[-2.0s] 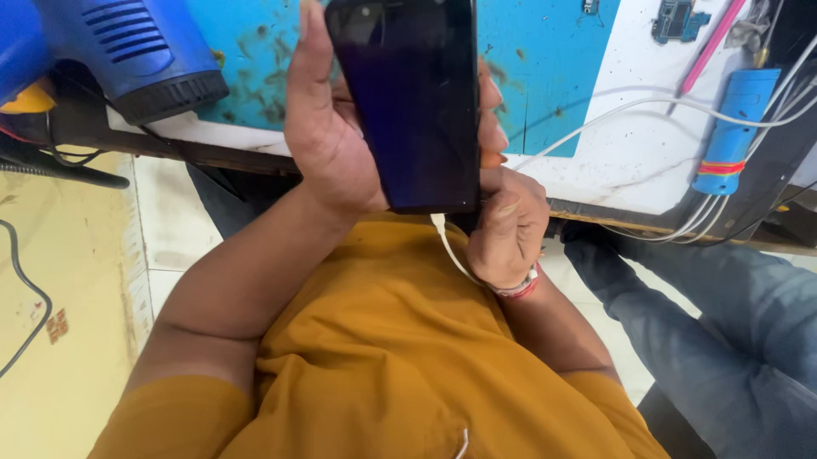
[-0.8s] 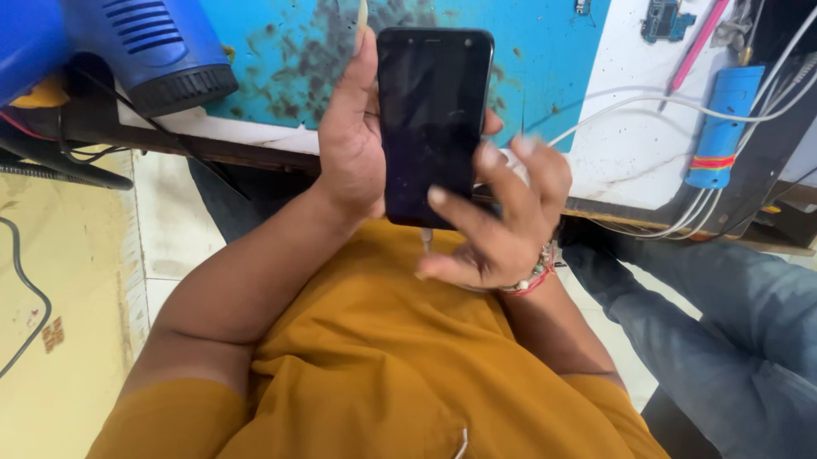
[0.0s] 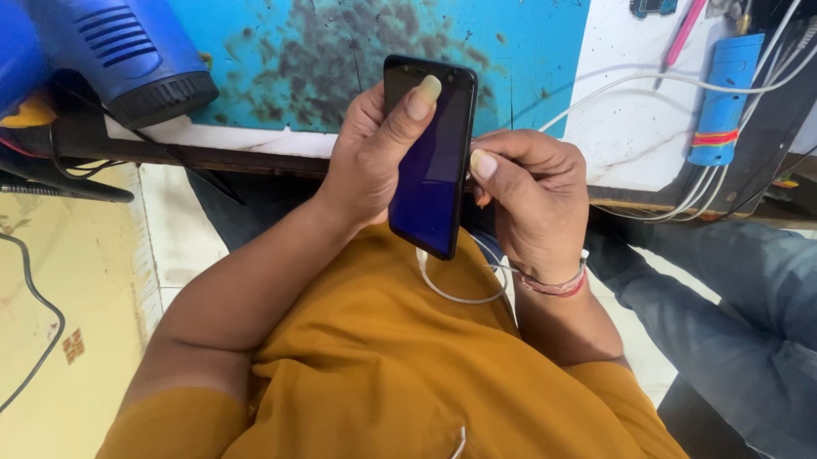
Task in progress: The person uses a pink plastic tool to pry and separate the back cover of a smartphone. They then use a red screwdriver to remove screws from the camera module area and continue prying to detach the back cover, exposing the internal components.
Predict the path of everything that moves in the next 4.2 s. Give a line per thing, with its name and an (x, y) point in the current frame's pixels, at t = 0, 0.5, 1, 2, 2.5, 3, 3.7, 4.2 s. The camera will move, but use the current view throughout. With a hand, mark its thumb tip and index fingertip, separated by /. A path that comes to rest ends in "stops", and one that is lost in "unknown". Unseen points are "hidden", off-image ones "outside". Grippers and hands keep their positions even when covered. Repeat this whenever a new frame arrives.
left hand: (421, 96)/(436, 116) (427, 107)/(439, 120) (433, 106)/(441, 125) (444, 118)/(456, 118) (447, 118)/(456, 117) (455, 117)/(459, 125) (445, 120)/(455, 125) (442, 118)/(452, 123)
right hand: (483, 160)/(475, 151) (480, 166)/(474, 160) (484, 165)/(475, 169) (490, 170)/(482, 161) (495, 167)/(486, 160) (495, 169)/(490, 163) (497, 167)/(484, 171) (492, 170)/(484, 164)

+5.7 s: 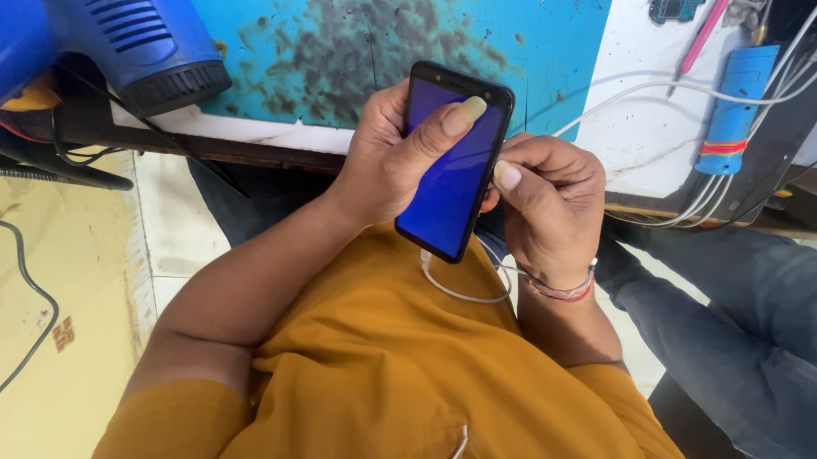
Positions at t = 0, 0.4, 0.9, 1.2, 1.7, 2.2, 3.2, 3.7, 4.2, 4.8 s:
black smartphone: (454, 162) (454, 162) (454, 163) (455, 161) (457, 163) (450, 162) (437, 137) (434, 145) (448, 154) (441, 151)
pink plastic cutter: (702, 38) (702, 38) (702, 38) (702, 38) (702, 38) (702, 38) (702, 38) (783, 67) (610, 203) (590, 228)
white charging cable: (572, 124) (573, 122) (571, 121) (571, 120) (571, 121) (572, 122) (580, 134) (525, 280) (592, 133) (586, 129)
left hand: (463, 114)/(473, 123) (462, 112)/(473, 118) (462, 116)/(476, 116) (461, 116)/(472, 112) (465, 117)/(476, 117) (452, 93)/(471, 122) (437, 95)/(444, 84) (417, 105)/(440, 109) (448, 121)/(459, 136) (449, 131)/(452, 123)
right hand: (508, 170)/(498, 166) (507, 171)/(497, 172) (508, 172)/(501, 165) (507, 170)/(502, 164) (509, 173)/(501, 175) (507, 173)/(493, 162) (624, 81)/(632, 72) (753, 88)/(762, 66) (524, 190)/(551, 171) (507, 185)/(515, 170)

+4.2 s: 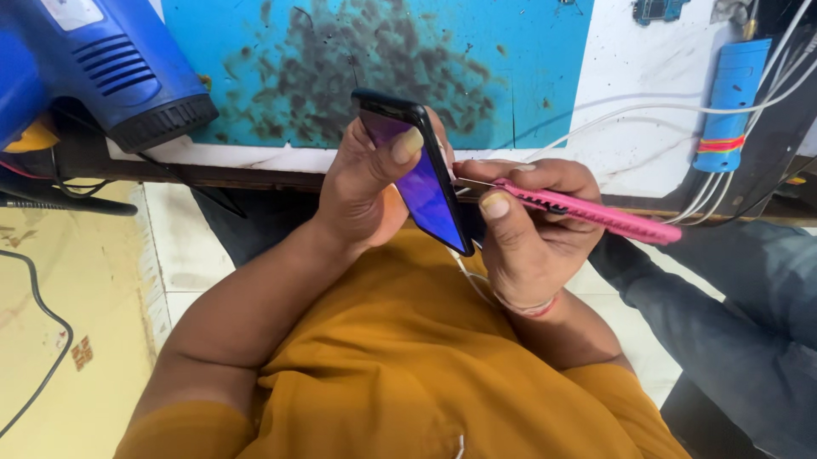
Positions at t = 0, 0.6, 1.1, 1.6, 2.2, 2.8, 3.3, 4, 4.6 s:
black smartphone: (416, 173) (408, 170) (402, 177) (409, 187) (408, 174) (404, 174) (413, 186) (415, 170) (399, 161)
pink plastic cutter: (581, 212) (563, 237) (567, 217) (540, 176) (559, 230) (560, 233) (536, 179) (565, 222) (512, 269)
white charging cable: (555, 143) (536, 140) (528, 146) (530, 154) (529, 149) (529, 147) (526, 154) (543, 144) (548, 142)
left hand: (411, 143)/(428, 154) (415, 151)/(420, 141) (413, 160)/(412, 156) (416, 165)/(419, 169) (413, 150)/(419, 134) (416, 156)/(407, 125) (425, 160)/(431, 164) (423, 144)/(422, 125) (412, 137)/(404, 120)
right hand: (496, 202)/(521, 183) (481, 198)/(488, 183) (481, 197)/(487, 181) (489, 189)/(483, 170) (482, 201)/(490, 189) (478, 195)/(485, 181) (489, 186)/(483, 169) (490, 195)/(496, 183) (451, 185)/(468, 179)

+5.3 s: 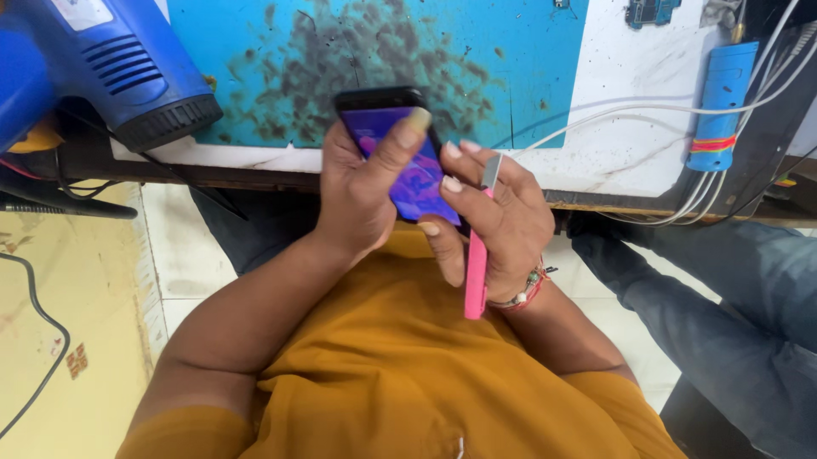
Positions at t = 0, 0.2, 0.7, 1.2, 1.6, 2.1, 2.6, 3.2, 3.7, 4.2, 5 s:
black smartphone: (401, 156) (412, 165) (465, 120) outside outside stops
pink plastic cutter: (480, 240) (484, 239) (559, 205) (799, 56) (486, 228) (740, 191) (750, 111) stops
white charging cable: (551, 136) (551, 133) (581, 119) (475, 168) (573, 215) stops
phone circuit board: (651, 13) (651, 13) (651, 13) (651, 13) (651, 13) (651, 13) (651, 13) (651, 13) (651, 13) (651, 13) outside
left hand: (410, 128)/(415, 122) (426, 139)/(431, 130) (456, 145)/(457, 95) (446, 154)/(456, 137) (443, 153)/(450, 141) (438, 160)/(443, 148) (288, 133)/(261, 99) (349, 165)/(337, 147) (389, 150)/(392, 125) (384, 134)/(390, 110) (409, 153)/(403, 121)
right hand: (420, 207)/(446, 175) (423, 208)/(452, 176) (508, 154)/(523, 131) outside (459, 211)/(469, 178) (754, 160)/(779, 141) (628, 125)/(664, 103) (404, 106)/(412, 59) (398, 149)/(395, 113) (391, 130)/(394, 97) (530, 5)/outside

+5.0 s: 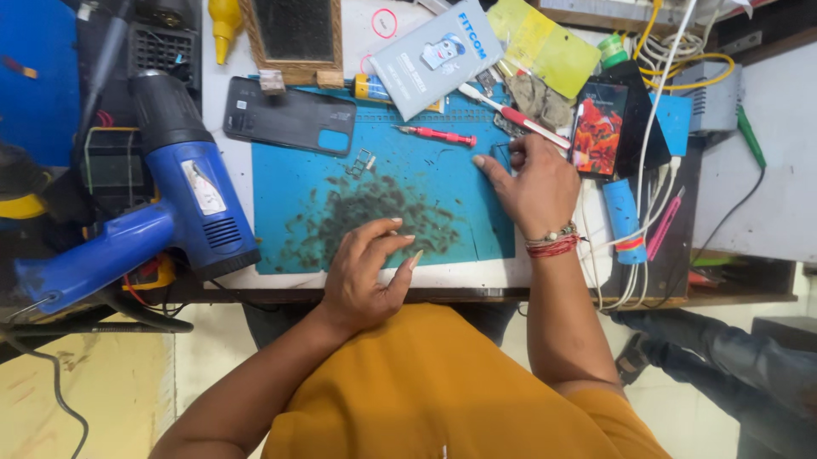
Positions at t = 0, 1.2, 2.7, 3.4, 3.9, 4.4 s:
phone circuit board: (514, 150) (420, 211) (405, 197) stops
red screwdriver: (440, 135) (439, 128) (452, 220) stops
left hand: (411, 261)/(405, 240) (377, 228)/(377, 203) (406, 231)/(403, 205) stops
right hand: (482, 162)/(516, 152) (459, 138)/(469, 133) (431, 223)/(436, 221) (429, 225)/(434, 222) (435, 226)/(440, 224) (435, 225)/(440, 224)

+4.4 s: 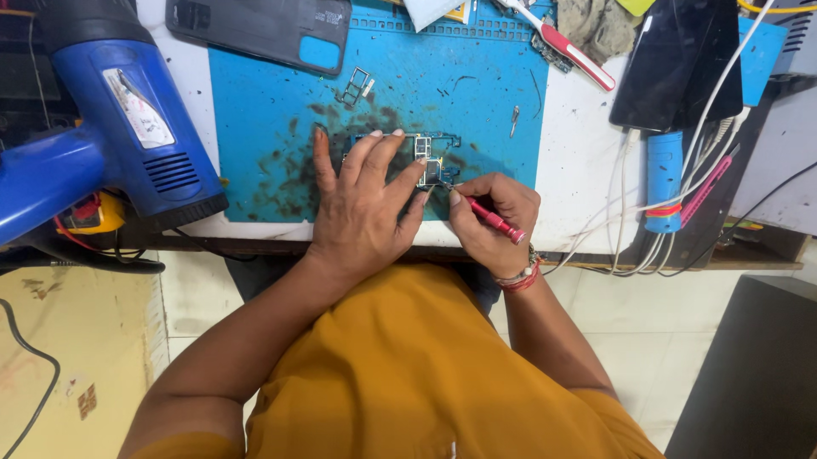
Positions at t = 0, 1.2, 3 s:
left hand: (423, 198)/(421, 163) (423, 197)/(418, 164) (416, 198)/(410, 146)
right hand: (456, 191)/(463, 192) (465, 184)/(472, 185) (550, 64)/(549, 62)

